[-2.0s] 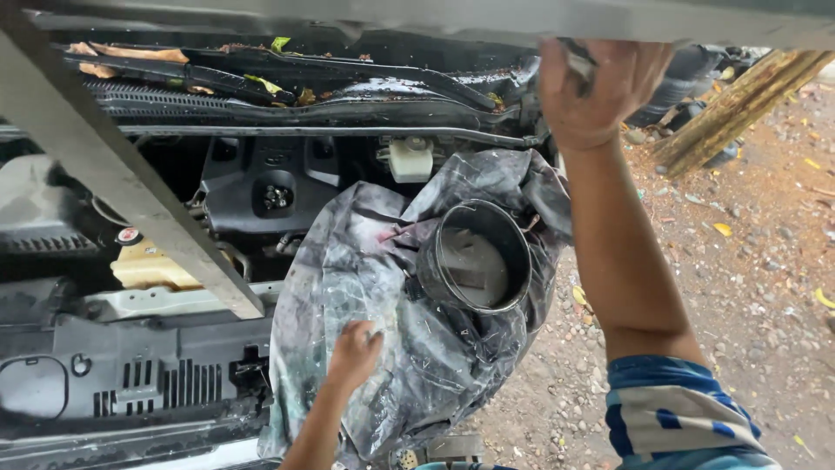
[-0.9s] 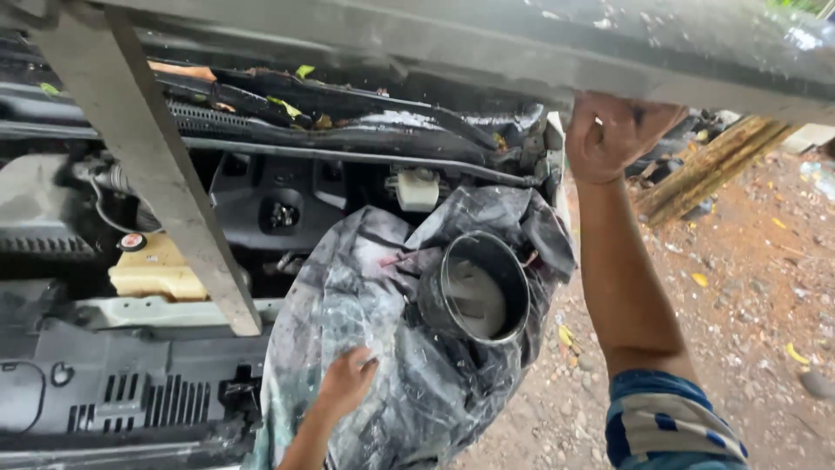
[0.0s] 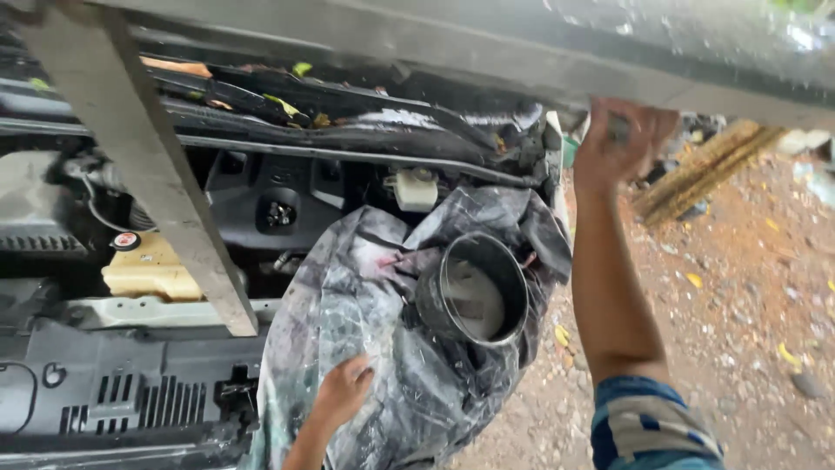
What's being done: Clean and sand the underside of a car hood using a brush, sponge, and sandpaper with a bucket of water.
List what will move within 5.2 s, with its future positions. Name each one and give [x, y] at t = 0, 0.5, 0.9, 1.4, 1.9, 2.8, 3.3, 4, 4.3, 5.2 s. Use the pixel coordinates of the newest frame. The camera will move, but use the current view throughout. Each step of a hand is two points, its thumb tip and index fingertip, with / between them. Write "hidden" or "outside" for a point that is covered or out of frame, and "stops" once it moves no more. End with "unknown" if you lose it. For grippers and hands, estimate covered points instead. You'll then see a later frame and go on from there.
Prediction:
dark gray sandpaper piece: [617, 127] [584, 108] [590, 108] [600, 120] [604, 122] [625, 117] [614, 128] [593, 126] [608, 127] [564, 117]
left hand: [370, 372]/[366, 364] [374, 372]/[369, 366] [370, 368]/[364, 361] [347, 375]/[342, 367] [357, 372]/[351, 363] [376, 366]/[371, 359] [369, 371]/[364, 362] [361, 376]/[356, 364] [357, 376]/[351, 364] [367, 384]/[360, 365]
right hand: [587, 96]/[601, 109] [585, 77]/[586, 97] [583, 86]/[600, 106] [600, 81]/[610, 95] [594, 93]/[607, 102] [579, 78]/[568, 104] [597, 86]/[614, 96] [592, 87]/[606, 99] [593, 89]/[626, 85] [531, 85]/[562, 87]

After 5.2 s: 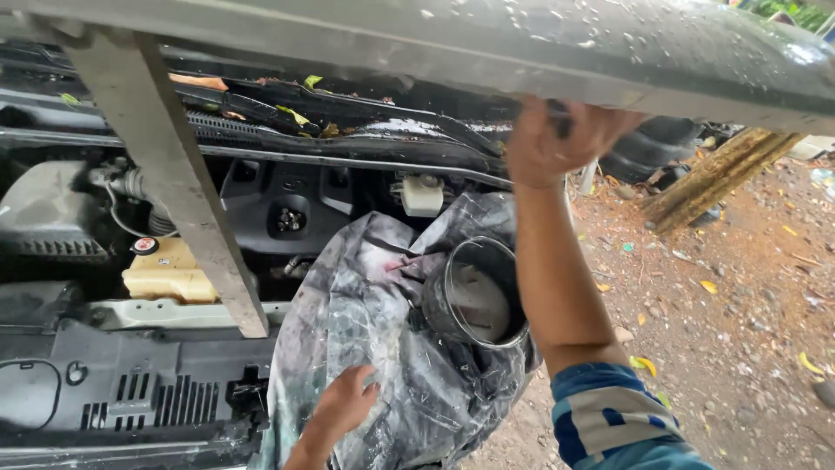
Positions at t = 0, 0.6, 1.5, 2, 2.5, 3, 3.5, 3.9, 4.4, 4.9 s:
dark gray sandpaper piece: [558, 119] [577, 123] [593, 104] [551, 191] [527, 231] [507, 266] [490, 295] [501, 286] [464, 276] [639, 102]
small tan sanding sponge block: [475, 317] hidden hidden hidden hidden hidden [495, 285] [503, 274] [470, 269] hidden
left hand: [375, 386]/[367, 368] [361, 384]/[353, 369] [356, 373]/[350, 357] [359, 363]/[356, 354] [465, 349]/[460, 333] [481, 301]/[459, 302] [468, 282]/[473, 286] [483, 284]/[482, 290] [457, 268]/[449, 257] [626, 72]/[606, 61]
right hand: [526, 90]/[556, 91] [583, 76]/[588, 92] [577, 64]/[588, 81] [557, 170]/[567, 168] [478, 316]/[464, 309] [449, 312]/[445, 312] [503, 287]/[496, 280] [519, 274]/[510, 270] [487, 317]/[485, 305] [499, 318]/[493, 313]

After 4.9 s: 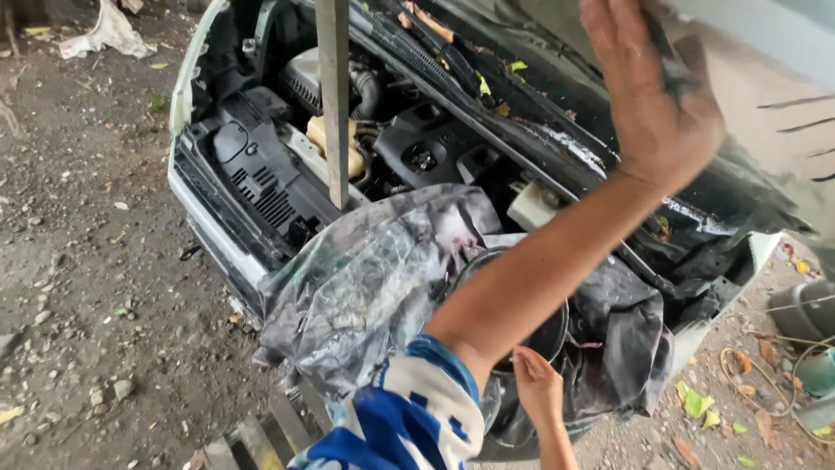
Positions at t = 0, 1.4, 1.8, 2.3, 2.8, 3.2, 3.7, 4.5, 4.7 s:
dark gray sandpaper piece: [669, 59] [675, 48] [635, 12] [686, 68] [607, 244] [578, 311] [556, 360] [545, 323] [551, 323]
small tan sanding sponge block: hidden hidden hidden hidden hidden hidden [558, 338] [549, 305] [550, 307]
left hand: [656, 9]/outside [716, 37]/outside outside [729, 113]/[693, 44] [542, 337]/[542, 331] [540, 338]/[541, 326] [549, 358]/[549, 352] [544, 310]/[550, 313] [546, 316]/[553, 313]
right hand: [516, 355]/[516, 348] [546, 395]/[548, 389] [542, 404]/[542, 395] [546, 400]/[541, 394] [538, 384]/[538, 375] [576, 383]/[561, 369] [569, 348]/[556, 332] [556, 324]/[563, 313] [554, 325]/[560, 315]

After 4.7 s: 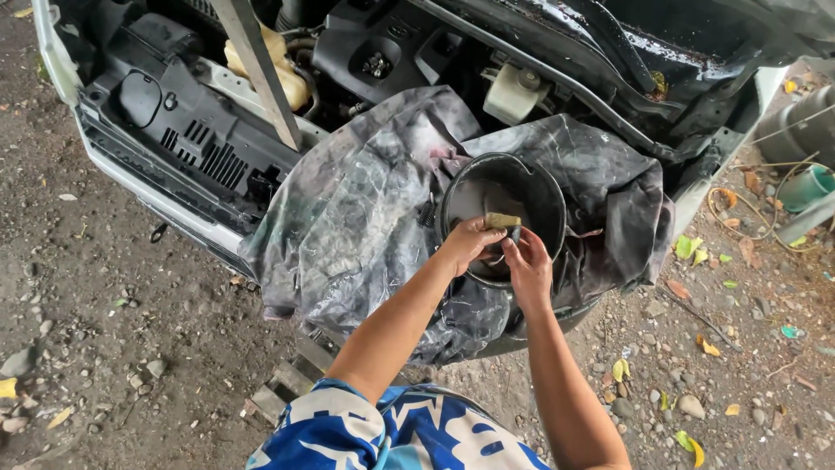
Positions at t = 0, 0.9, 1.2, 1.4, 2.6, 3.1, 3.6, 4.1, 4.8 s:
dark gray sandpaper piece: [506, 236] [515, 241] [511, 248] [514, 249] outside outside outside outside outside
small tan sanding sponge block: [502, 221] [530, 250] hidden hidden hidden hidden hidden hidden hidden
left hand: [500, 230]/[508, 224] [502, 248]/[495, 211] [502, 245]/[503, 237] [504, 251]/[490, 245] outside outside outside outside outside
right hand: [507, 240]/[514, 227] [521, 248]/[520, 245] [513, 257]/[515, 249] [516, 259]/[516, 250] [503, 285]/[500, 279] [484, 285]/[481, 275] [477, 284]/[475, 275] [496, 291]/[494, 282] [480, 293]/[481, 280]

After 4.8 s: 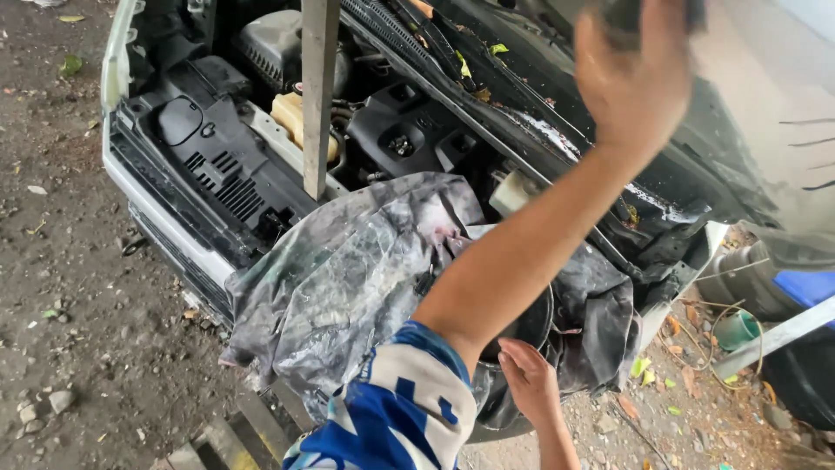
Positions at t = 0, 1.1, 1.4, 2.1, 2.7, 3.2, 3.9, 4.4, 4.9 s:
dark gray sandpaper piece: [642, 18] hidden hidden hidden hidden [687, 39] [665, 30] [651, 24] [625, 15]
left hand: outside/[635, 12] outside outside outside/[623, 13] unknown
right hand: [503, 356]/[503, 344] [507, 362]/[506, 351] [511, 373]/[510, 364] [507, 373]/[506, 363] [520, 377]/[518, 369] [513, 367]/[511, 356] [504, 377]/[504, 364] stops

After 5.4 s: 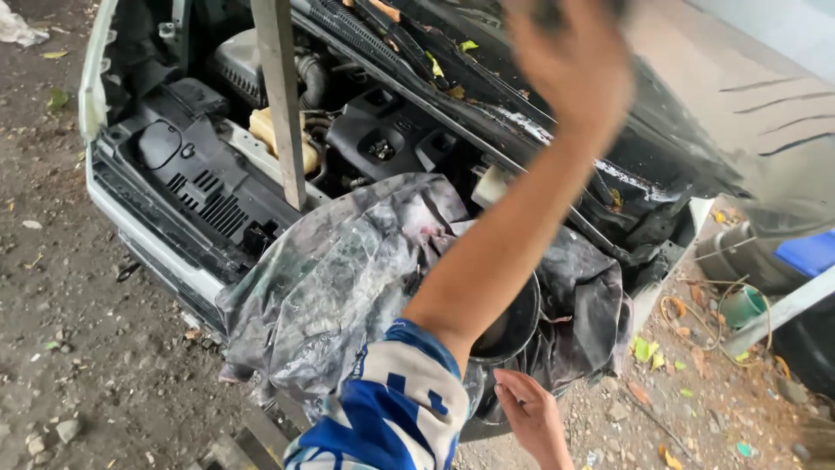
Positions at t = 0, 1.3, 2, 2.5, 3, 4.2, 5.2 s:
dark gray sandpaper piece: [561, 12] [562, 29] [618, 49] [532, 23] hidden [472, 334] [288, 384]
left hand: [606, 12]/[591, 15] [574, 11]/[550, 1] [654, 50]/[627, 64] [606, 14]/[583, 4] outside/[497, 7] [468, 306]/[471, 308] [287, 363]/[291, 360]
right hand: [502, 385]/[502, 371] [509, 406]/[508, 391] [510, 413]/[510, 400] [519, 416]/[519, 398] [517, 434]/[518, 417] [483, 308]/[471, 310] [450, 286]/[459, 312]

